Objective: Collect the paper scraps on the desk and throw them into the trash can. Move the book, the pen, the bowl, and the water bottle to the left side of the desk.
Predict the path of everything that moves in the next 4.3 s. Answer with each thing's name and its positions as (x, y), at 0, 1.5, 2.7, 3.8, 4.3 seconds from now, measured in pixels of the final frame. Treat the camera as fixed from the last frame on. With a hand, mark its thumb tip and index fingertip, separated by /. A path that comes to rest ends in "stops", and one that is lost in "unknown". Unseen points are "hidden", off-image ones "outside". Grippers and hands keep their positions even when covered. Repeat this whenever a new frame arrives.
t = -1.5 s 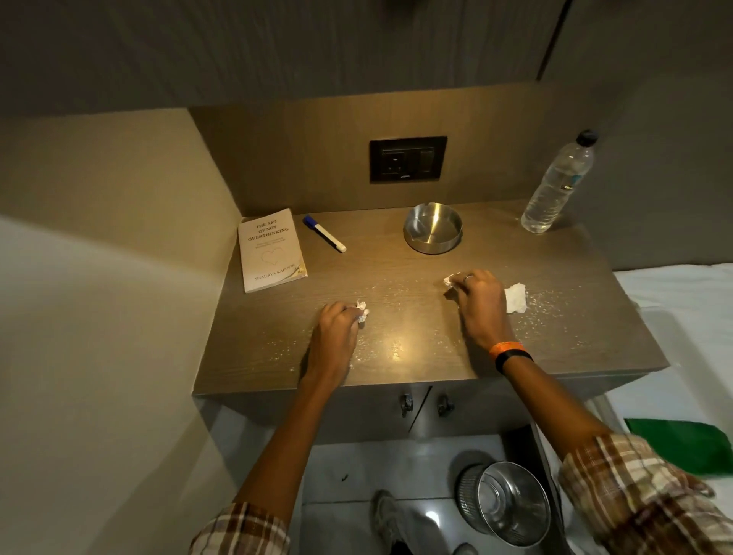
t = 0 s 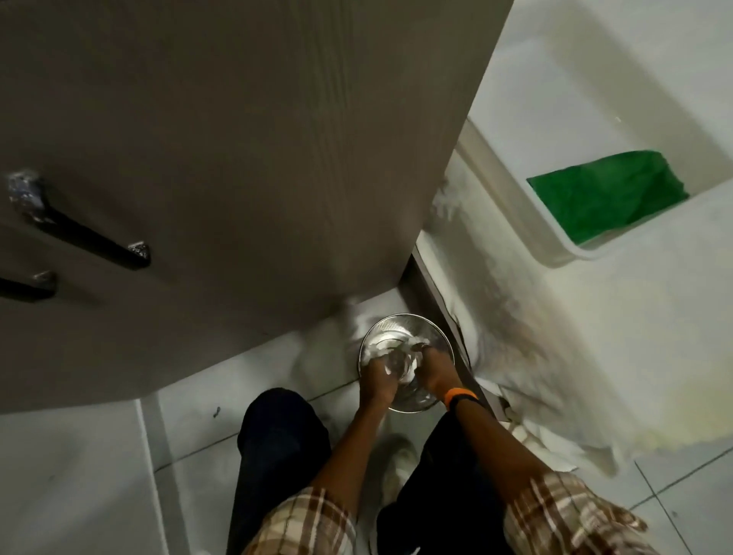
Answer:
left hand: (394, 370)/(392, 363) outside outside outside unknown
right hand: (416, 367)/(416, 354) outside outside outside outside

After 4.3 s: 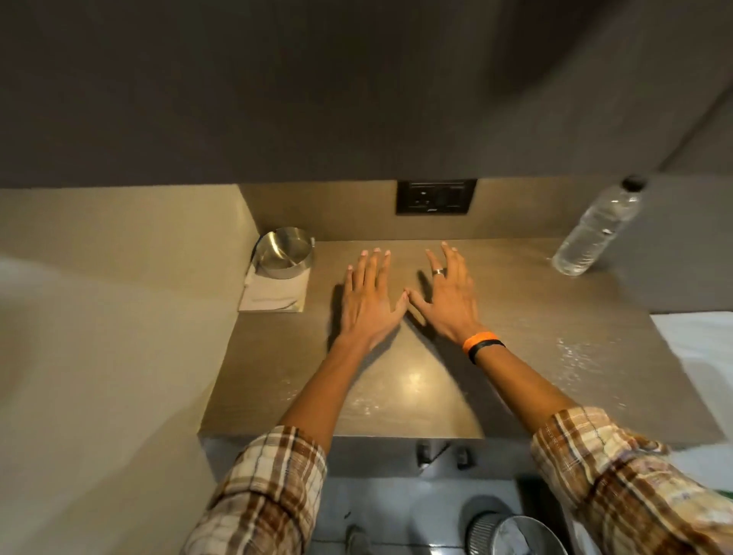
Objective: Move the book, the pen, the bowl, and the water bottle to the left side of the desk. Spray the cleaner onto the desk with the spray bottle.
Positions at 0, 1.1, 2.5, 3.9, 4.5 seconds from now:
clear water bottle with black cap: (597, 229) (445, 240) (328, 226) stops
clear spray bottle: hidden hidden (697, 369) (731, 372) outside
left hand: (407, 290)/(383, 251) (433, 263)/(416, 228) (538, 316)/(519, 279) (666, 347)/(638, 308) (522, 353)/(495, 313)
right hand: (409, 290)/(432, 252) (444, 261)/(445, 237) (538, 315)/(564, 285) (708, 353)/(709, 352) (668, 333)/(676, 320)

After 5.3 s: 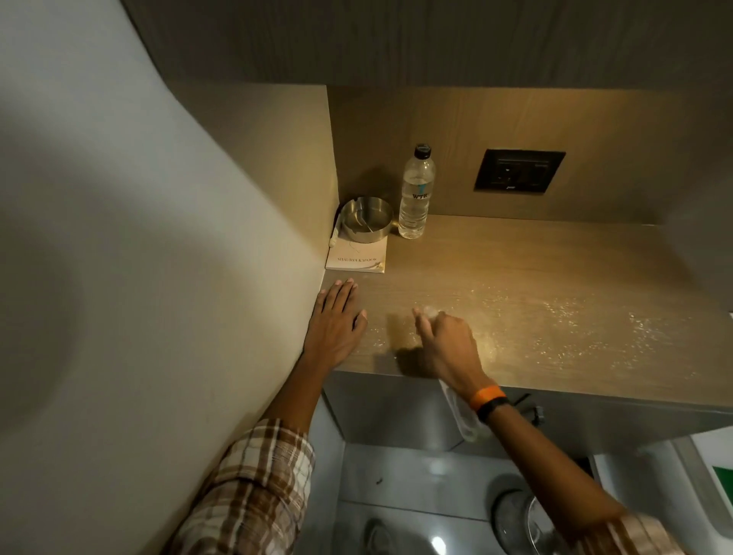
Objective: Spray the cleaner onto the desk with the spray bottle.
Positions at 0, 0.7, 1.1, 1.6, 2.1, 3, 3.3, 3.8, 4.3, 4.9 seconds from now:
clear spray bottle: (452, 383) (513, 421) (507, 323) (528, 408) (648, 376) outside outside outside outside (723, 370)
left hand: (361, 311)/(353, 284) (361, 312)/(353, 285) (361, 312)/(352, 285) (426, 303)/(416, 271) (558, 333)/(534, 304) (557, 334)/(534, 304) (558, 334)/(536, 305) (681, 338)/(652, 298) outside/(719, 301) outside
right hand: (424, 299)/(427, 332) (480, 333)/(489, 375) (494, 243)/(491, 281) (518, 317)/(505, 350) (624, 289)/(620, 329) outside outside outside outside outside

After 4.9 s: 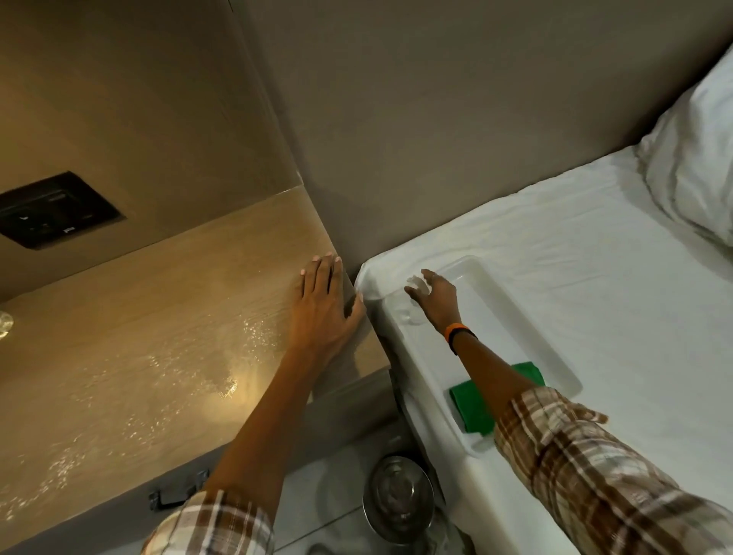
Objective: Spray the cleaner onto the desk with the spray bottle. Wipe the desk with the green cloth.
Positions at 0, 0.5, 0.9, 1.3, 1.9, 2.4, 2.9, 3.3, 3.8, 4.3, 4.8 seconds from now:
green cloth: (490, 397) (494, 402) (500, 398) (500, 351) (313, 343) (288, 237) (305, 282) (227, 325) (224, 287) (186, 313) (139, 390)
left hand: (359, 294)/(335, 257) (468, 372)/(469, 355) (479, 389)/(476, 379) (459, 360)/(452, 356) (235, 352)/(233, 335) (182, 301)/(166, 274) (184, 302)/(170, 275) (182, 296)/(171, 273) (243, 276)/(232, 246) (208, 302)/(177, 287) (153, 373)/(126, 345)
right hand: (408, 288)/(423, 276) (508, 375)/(516, 358) (530, 381)/(527, 371) (526, 340)/(516, 314) (297, 321)/(321, 291) (267, 240)/(288, 213) (288, 295)/(294, 258) (192, 329)/(220, 292) (262, 319)/(283, 281) (245, 318)/(281, 281) (232, 336)/(280, 285)

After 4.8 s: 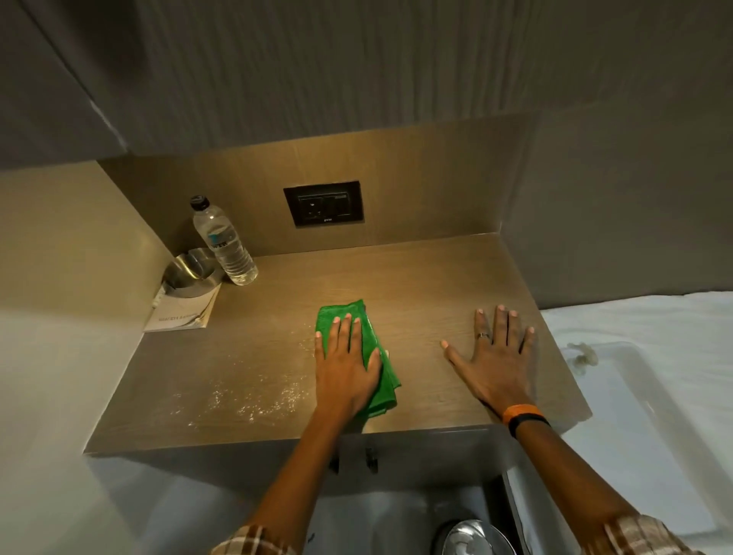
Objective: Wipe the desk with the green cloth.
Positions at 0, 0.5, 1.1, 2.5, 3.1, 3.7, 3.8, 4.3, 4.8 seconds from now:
green cloth: (356, 357) (372, 365) (310, 296) (265, 338) (179, 403) (187, 417) (209, 418) (262, 417) (442, 432)
left hand: (374, 348)/(351, 319) (315, 342)/(306, 311) (208, 342)/(213, 316) (268, 313)/(251, 295) (186, 373)/(157, 354) (151, 415)/(148, 413) (171, 431)/(167, 440) (226, 426)/(220, 412) (402, 432)/(391, 421)
right hand: (448, 340)/(484, 311) (351, 354)/(368, 326) (292, 303)/(288, 280) (316, 353)/(348, 329) (282, 372)/(295, 353) (233, 421)/(205, 414) (260, 418)/(230, 416) (285, 409)/(308, 376) (478, 433)/(489, 411)

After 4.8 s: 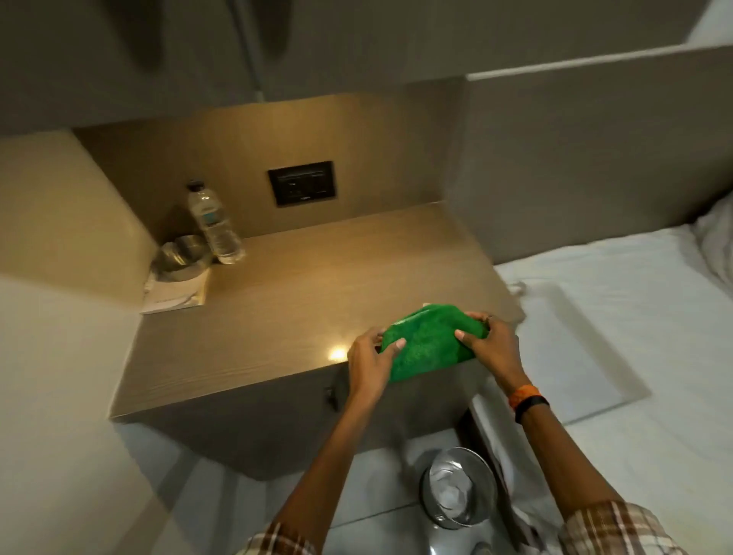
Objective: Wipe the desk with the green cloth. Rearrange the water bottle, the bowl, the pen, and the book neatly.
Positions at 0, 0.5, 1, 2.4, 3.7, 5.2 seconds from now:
clear water bottle with black cap: (215, 224) (215, 224) (215, 224) (215, 224) (402, 202) (424, 187)
green cloth: (432, 340) (595, 365) (586, 395) hidden hidden hidden
left hand: (403, 342)/(392, 339) (570, 373)/(559, 370) (556, 398)/(557, 377) (261, 262)/(225, 229) (409, 217)/(395, 199) (242, 272)/(225, 253)
right hand: (457, 337)/(463, 322) (626, 361)/(627, 343) (604, 396)/(606, 380) (263, 257)/(276, 218) (412, 218)/(414, 208) (259, 271)/(261, 250)

